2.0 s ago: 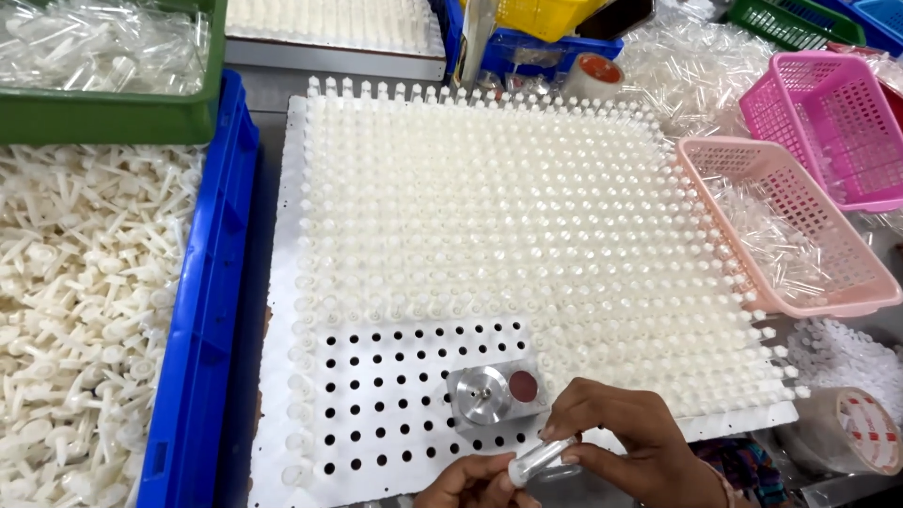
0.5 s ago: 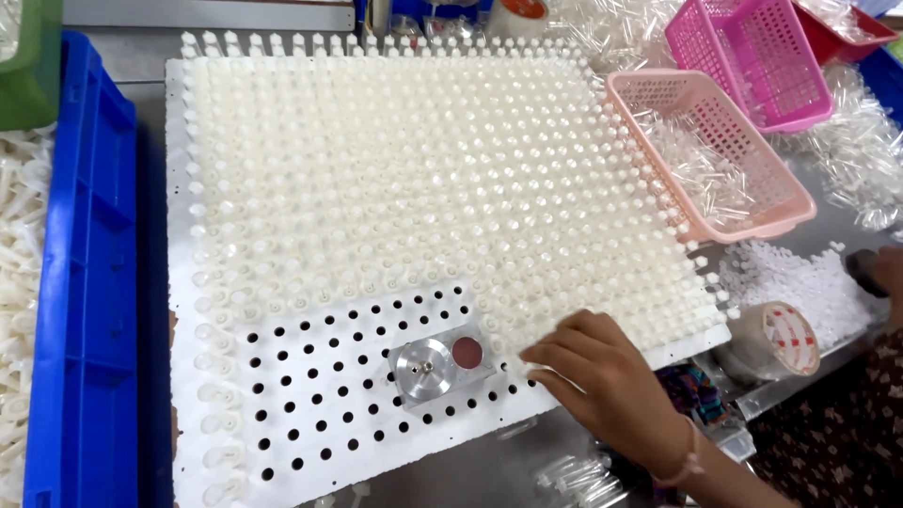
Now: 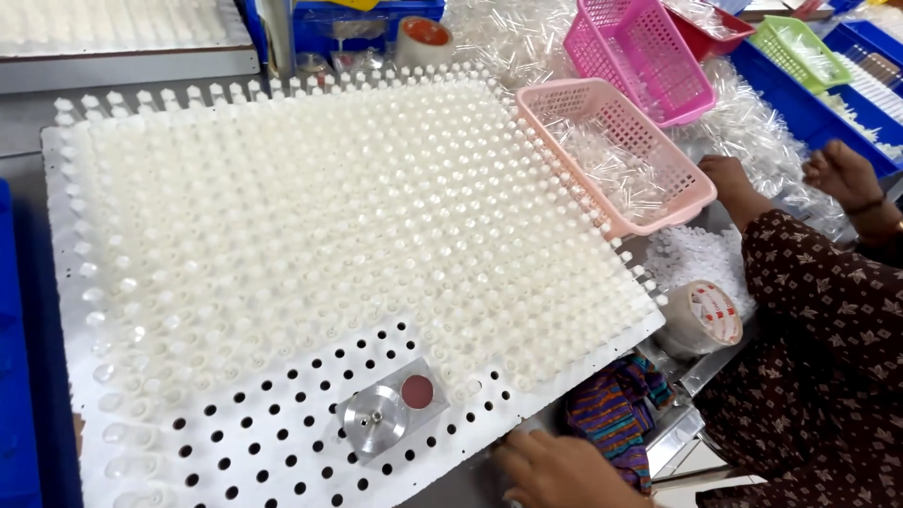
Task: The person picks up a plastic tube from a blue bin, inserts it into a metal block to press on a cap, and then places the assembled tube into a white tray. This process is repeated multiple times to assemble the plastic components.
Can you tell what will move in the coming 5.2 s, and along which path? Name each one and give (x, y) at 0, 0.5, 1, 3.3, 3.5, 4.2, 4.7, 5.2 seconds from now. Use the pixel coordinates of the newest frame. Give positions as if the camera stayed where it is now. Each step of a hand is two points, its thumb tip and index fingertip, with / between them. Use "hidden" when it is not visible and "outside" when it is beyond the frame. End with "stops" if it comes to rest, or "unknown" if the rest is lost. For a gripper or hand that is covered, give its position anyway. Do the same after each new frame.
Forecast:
clear plastic tube: hidden (464, 497) (421, 400) hidden hidden hidden hidden hidden
clear plastic tube: hidden hidden hidden hidden hidden (419, 395) (409, 412) (451, 480)
white plastic cap: hidden hidden hidden hidden hidden hidden (423, 497) (446, 484)
right hand: (512, 501)/(504, 456) outside/(470, 504) (437, 408)/(411, 386) outside/(493, 496) outside/(483, 497) (446, 403)/(429, 393) (436, 420)/(417, 405) (473, 475)/(470, 459)

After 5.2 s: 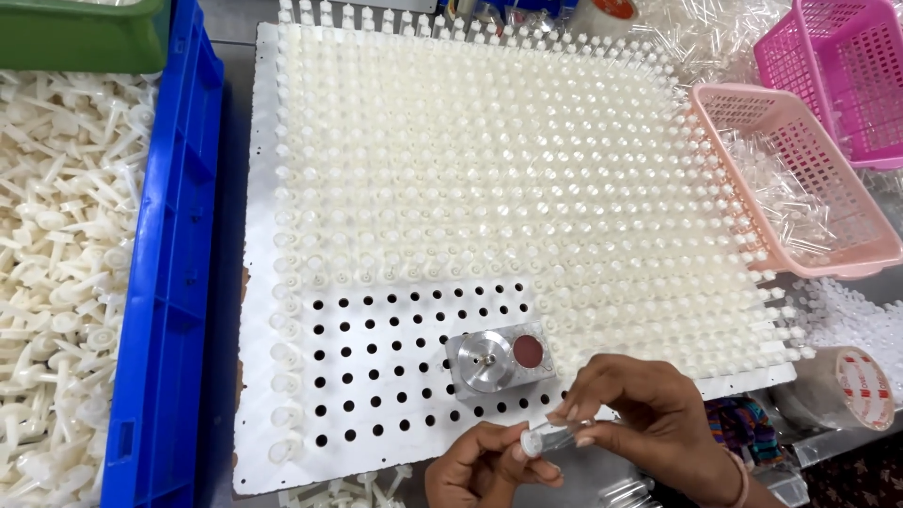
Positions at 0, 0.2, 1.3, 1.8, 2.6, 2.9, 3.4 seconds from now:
clear plastic tube: (556, 435) (569, 448) (606, 482) (626, 351) hidden hidden hidden
white plastic cap: (531, 443) (545, 461) hidden hidden hidden hidden hidden
clear plastic tube: hidden hidden hidden hidden (576, 455) (567, 364) (536, 366)
left hand: (522, 444)/(529, 431) (534, 457)/(541, 448) unknown
right hand: (578, 438)/(581, 422) (594, 447)/(594, 429) (619, 477)/(619, 456) (625, 377)/(633, 344) (577, 470)/(570, 442) (580, 381)/(571, 357) (557, 385)/(544, 356)

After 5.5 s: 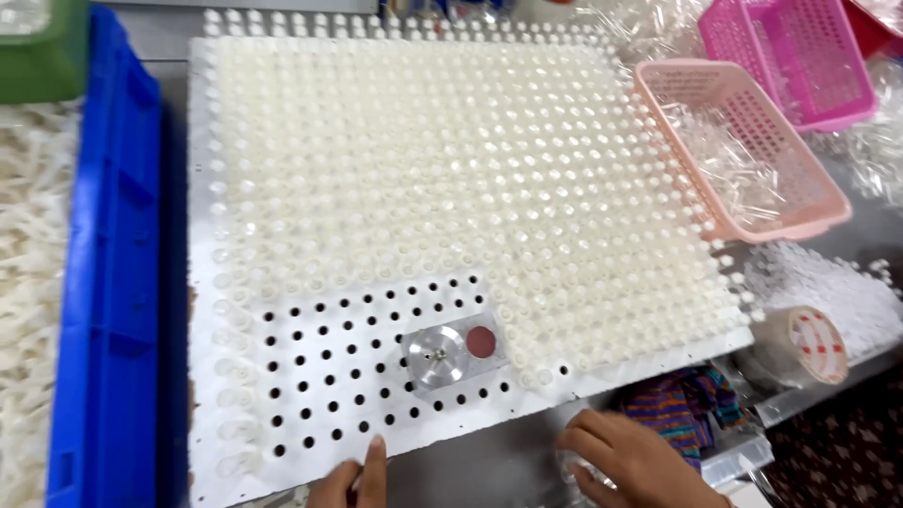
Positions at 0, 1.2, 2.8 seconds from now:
clear plastic tube: (576, 464) (486, 393) hidden
right hand: (574, 473)/(569, 445) (498, 403)/(497, 375) (597, 457)/(607, 431)

